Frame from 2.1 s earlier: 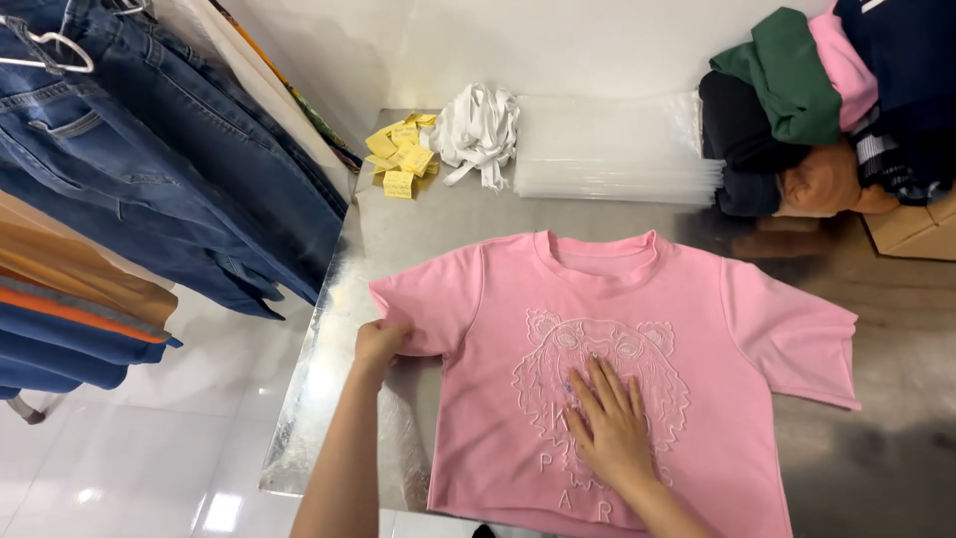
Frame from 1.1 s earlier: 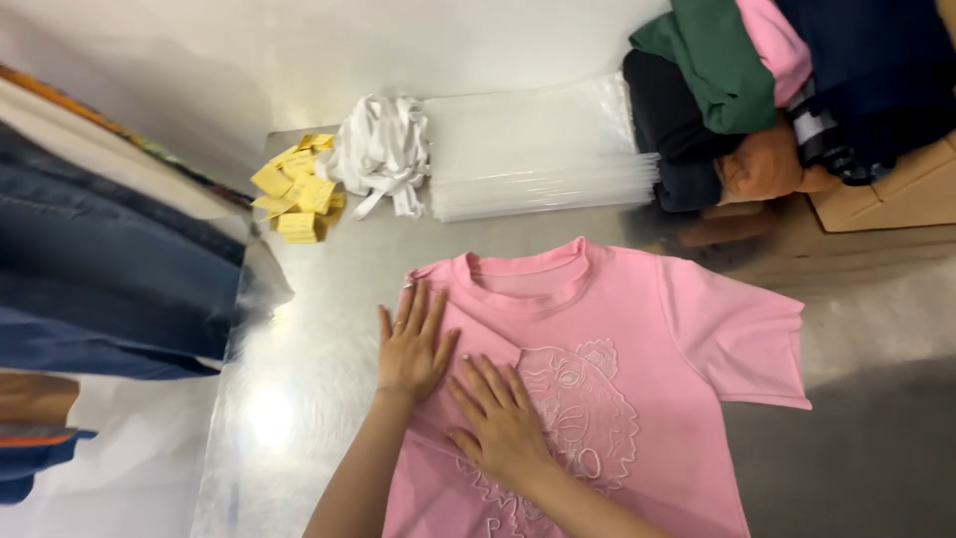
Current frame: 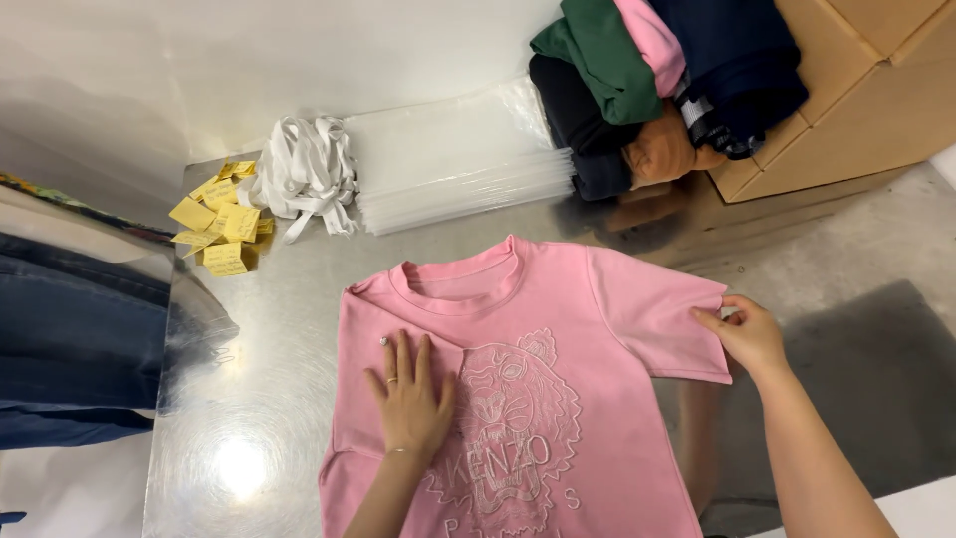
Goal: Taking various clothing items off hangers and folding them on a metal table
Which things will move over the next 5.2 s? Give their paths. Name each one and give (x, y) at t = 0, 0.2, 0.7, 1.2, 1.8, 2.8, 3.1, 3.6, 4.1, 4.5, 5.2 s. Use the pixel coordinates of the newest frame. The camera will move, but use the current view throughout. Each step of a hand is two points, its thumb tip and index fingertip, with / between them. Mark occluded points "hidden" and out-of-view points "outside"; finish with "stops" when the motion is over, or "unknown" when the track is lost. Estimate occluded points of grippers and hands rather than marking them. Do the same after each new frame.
pink embroidered T-shirt: (505, 411) (501, 410) (492, 392) (492, 392) (494, 409) (492, 411) (489, 404) (499, 401) (493, 420) (496, 426) (502, 455)
left hand: (454, 374)/(428, 336) (550, 361)/(540, 307) (621, 320)/(612, 273) (636, 348)/(605, 272) (559, 302)/(578, 315) (517, 370)/(499, 371) (581, 393)/(528, 328) (378, 313)/(340, 295) (326, 359)/(352, 356) (370, 351)/(370, 338) (365, 403)/(367, 371)
right hand: (694, 314)/(710, 314) (698, 308)/(715, 326) (724, 332)/(748, 311) (700, 314)/(744, 297) (639, 293)/(652, 288) (538, 330)/(521, 301) (555, 305)/(553, 264) (566, 284)/(576, 255) (624, 311)/(603, 308) (592, 325)/(579, 302) (593, 360)/(585, 329)

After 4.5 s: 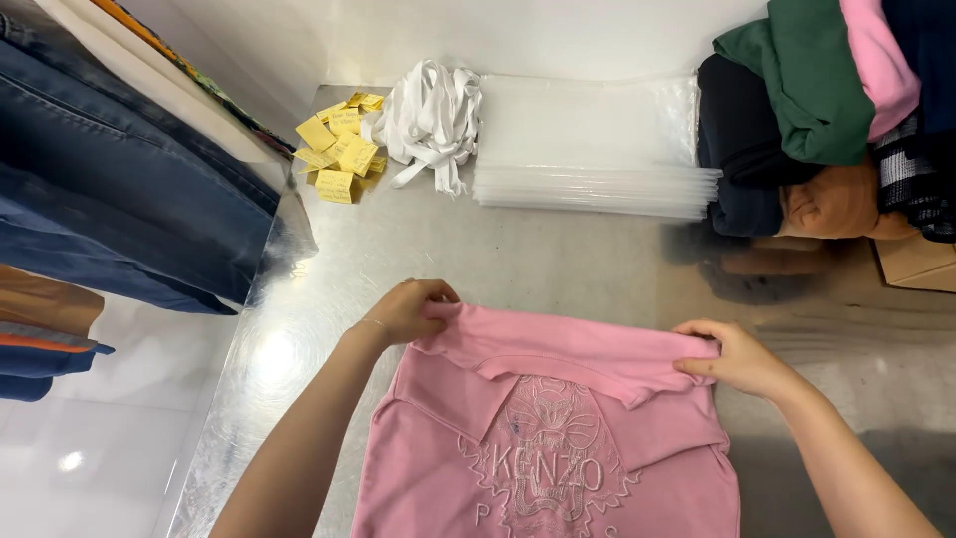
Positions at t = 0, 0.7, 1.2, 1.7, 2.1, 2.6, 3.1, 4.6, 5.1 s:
pink embroidered T-shirt: (550, 433) (547, 464) (546, 499) outside (546, 509) outside (617, 530) (935, 41) (904, 12)
left hand: (447, 317)/(448, 304) (427, 364)/(437, 334) (421, 416)/(429, 382) (412, 513)/(409, 487) (410, 505)/(420, 475) outside/(402, 527) (621, 533)/outside outside/(824, 15) (925, 19)/(858, 14)
right hand: (679, 364)/(670, 335) (671, 402)/(671, 366) (662, 468)/(665, 420) outside/(668, 524) (670, 527)/(670, 491) outside/(618, 525) (586, 529)/(559, 518) outside outside

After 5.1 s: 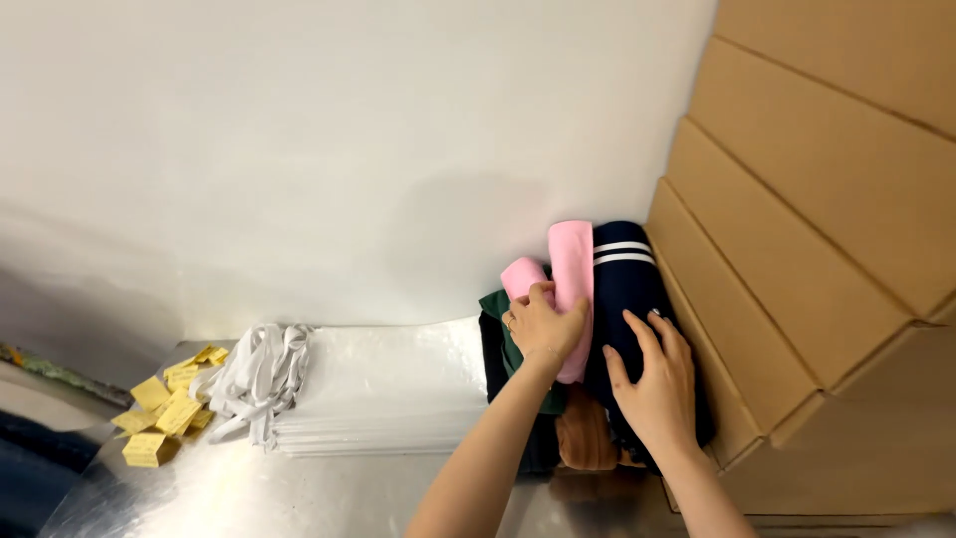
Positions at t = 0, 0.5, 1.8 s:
pink embroidered T-shirt: (565, 296) (556, 308) (539, 293)
left hand: (583, 300)/(554, 289) (544, 292)/(542, 303) (443, 423)/(439, 399)
right hand: (611, 349)/(625, 314) (613, 359)/(626, 326) (484, 323)/(479, 313)

